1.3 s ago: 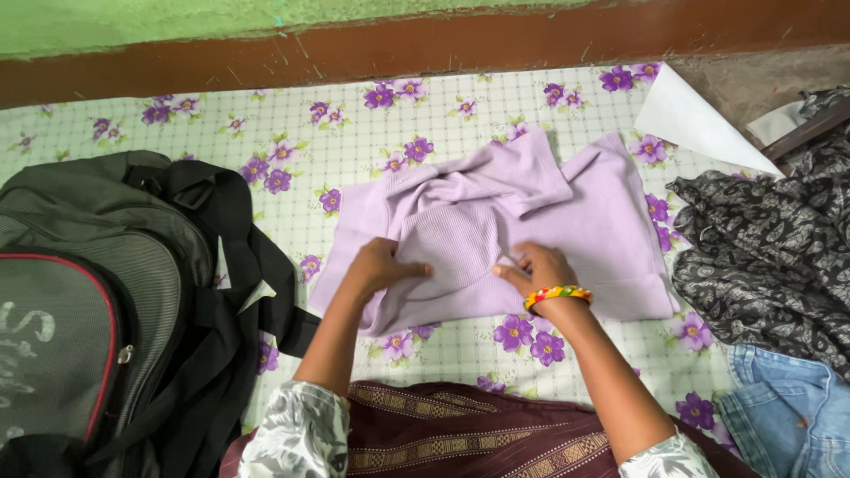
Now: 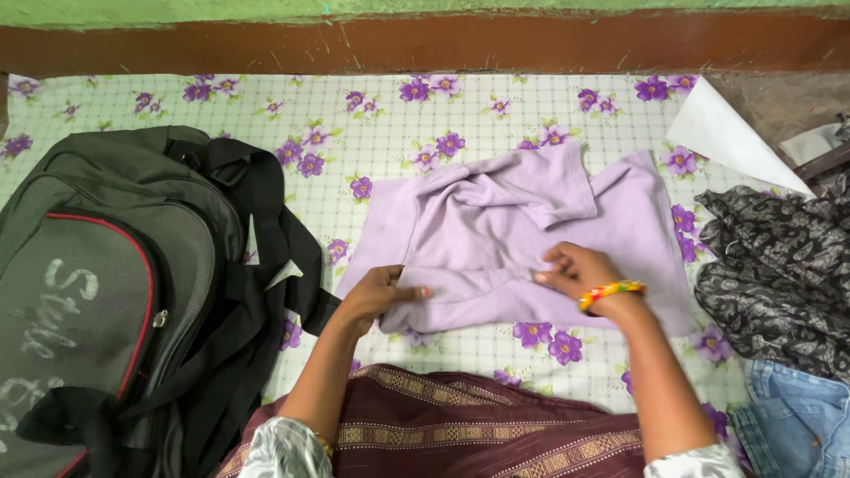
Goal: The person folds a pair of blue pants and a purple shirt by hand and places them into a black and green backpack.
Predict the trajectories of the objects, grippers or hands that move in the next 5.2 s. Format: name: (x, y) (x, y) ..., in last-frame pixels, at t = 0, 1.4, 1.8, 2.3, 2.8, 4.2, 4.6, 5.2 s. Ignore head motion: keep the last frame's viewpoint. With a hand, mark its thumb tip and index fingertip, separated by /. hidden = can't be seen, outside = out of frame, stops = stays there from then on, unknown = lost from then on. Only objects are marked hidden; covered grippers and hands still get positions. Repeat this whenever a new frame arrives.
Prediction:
light purple shirt: (511, 248) (497, 251) (489, 254) (471, 261) (496, 266) (501, 263) stops
left hand: (422, 285)/(418, 282) (417, 287)/(398, 286) (480, 290)/(480, 276) (409, 229)/(447, 254) (457, 256)/(455, 254) (431, 264)/(451, 232) (429, 239)/(439, 229) (414, 191)/(407, 172)
right hand: (543, 284)/(551, 266) (610, 307)/(616, 301) (559, 188)/(582, 170) (527, 301)/(510, 270) (526, 266)/(532, 267) (637, 199)/(622, 182) (694, 224)/(684, 216) (519, 252)/(516, 226)

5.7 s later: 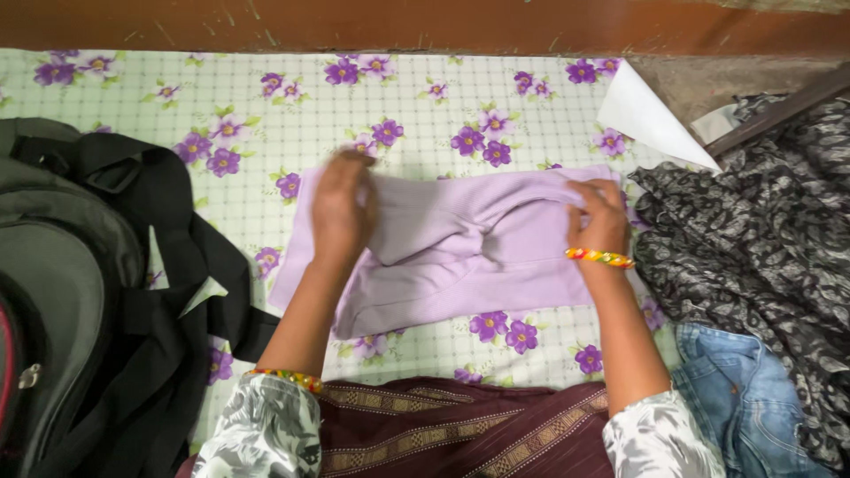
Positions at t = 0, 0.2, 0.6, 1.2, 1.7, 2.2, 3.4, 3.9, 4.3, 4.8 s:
light purple shirt: (454, 250) (461, 241) (470, 249) (471, 257) (478, 247) (473, 240) (483, 239) stops
left hand: (367, 190)/(366, 167) (452, 254)/(445, 191) (443, 250)/(453, 193) (391, 201)/(377, 183) (446, 219)/(445, 179) (402, 249)/(392, 185) (421, 217)/(377, 175) (370, 270)/(378, 259) (399, 235)/(383, 234) (404, 217)/(387, 166)
right hand: (565, 212)/(562, 188) (605, 217)/(604, 202) (632, 221)/(631, 209) (608, 188)/(613, 180) (492, 227)/(512, 158) (558, 229)/(587, 173) (502, 209)/(513, 192) (494, 274)/(480, 272) (488, 242)/(507, 258) (508, 208)/(495, 200)

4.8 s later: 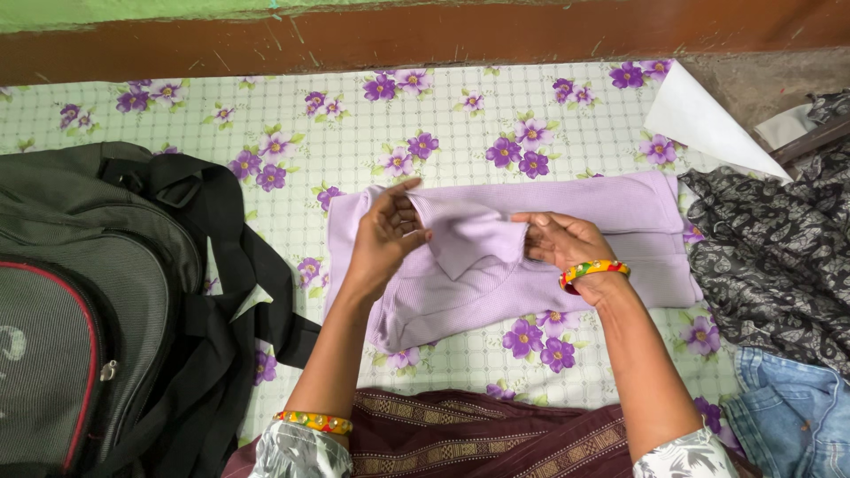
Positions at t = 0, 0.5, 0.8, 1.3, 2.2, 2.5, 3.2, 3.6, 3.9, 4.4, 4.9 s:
light purple shirt: (510, 255) (508, 256) (509, 255) (512, 251) (494, 255) (496, 254) (496, 254) (483, 261) (490, 256) (502, 252) (499, 252)
left hand: (426, 233)/(410, 182) (410, 207)/(414, 202) (400, 224)/(408, 226) (410, 238)/(410, 213) (445, 263)/(406, 196) (449, 269)/(406, 197) (448, 276)/(410, 200) (445, 275)/(407, 199) (433, 258)/(400, 198) (413, 292)/(381, 281) (416, 292)/(401, 264)
right hand: (533, 224)/(520, 216) (526, 230)/(534, 222) (531, 249)/(533, 239) (517, 262)/(513, 246) (634, 170)/(644, 161) (634, 163)/(647, 160) (678, 163)/(692, 165) (554, 200)/(599, 141) (581, 213)/(616, 169) (630, 282)/(636, 254) (630, 279)/(638, 268)

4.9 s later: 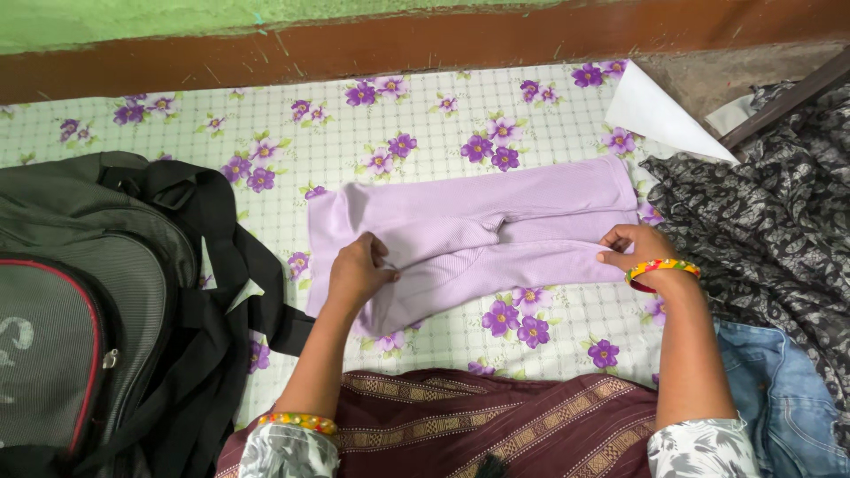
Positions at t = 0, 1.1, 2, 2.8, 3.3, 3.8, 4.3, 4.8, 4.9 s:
light purple shirt: (471, 239) (476, 240) (471, 240) (474, 238) (472, 237) (401, 255) (404, 254) stops
left hand: (393, 280)/(378, 254) (406, 295)/(398, 283) (398, 273)/(402, 256) (459, 265)/(435, 215) (448, 253)/(436, 220) (317, 219)/(361, 230) (356, 235)/(338, 241) (354, 241)/(340, 244) (358, 240)/(339, 247)
right hand: (599, 260)/(606, 249) (620, 262)/(622, 246) (625, 226)/(645, 197) (588, 211)/(639, 195) (574, 181)/(593, 180) (438, 243)/(447, 219) (447, 300)/(443, 248) (457, 288)/(464, 243) (465, 258)/(486, 227)

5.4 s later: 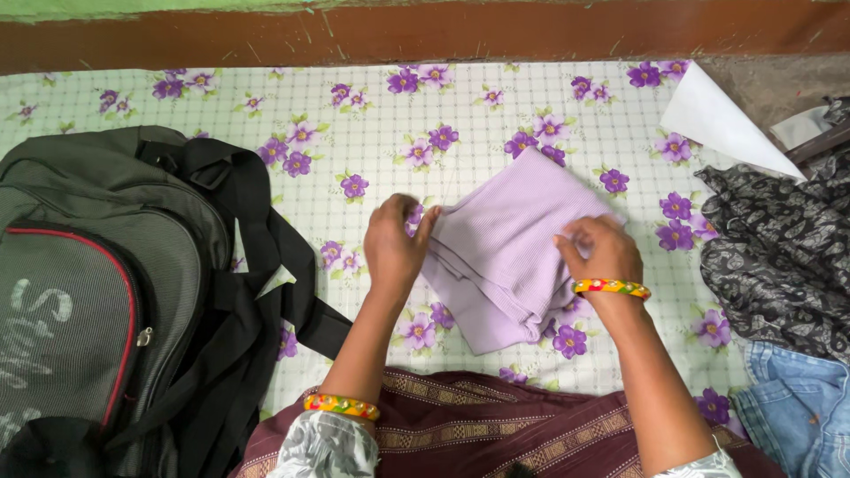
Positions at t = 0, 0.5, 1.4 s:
light purple shirt: (518, 250) (512, 247) (500, 249)
left hand: (441, 222)/(418, 219) (446, 219)/(437, 213) (498, 254)/(473, 203)
right hand: (553, 243)/(578, 226) (531, 282)/(545, 272) (531, 260)/(573, 218)

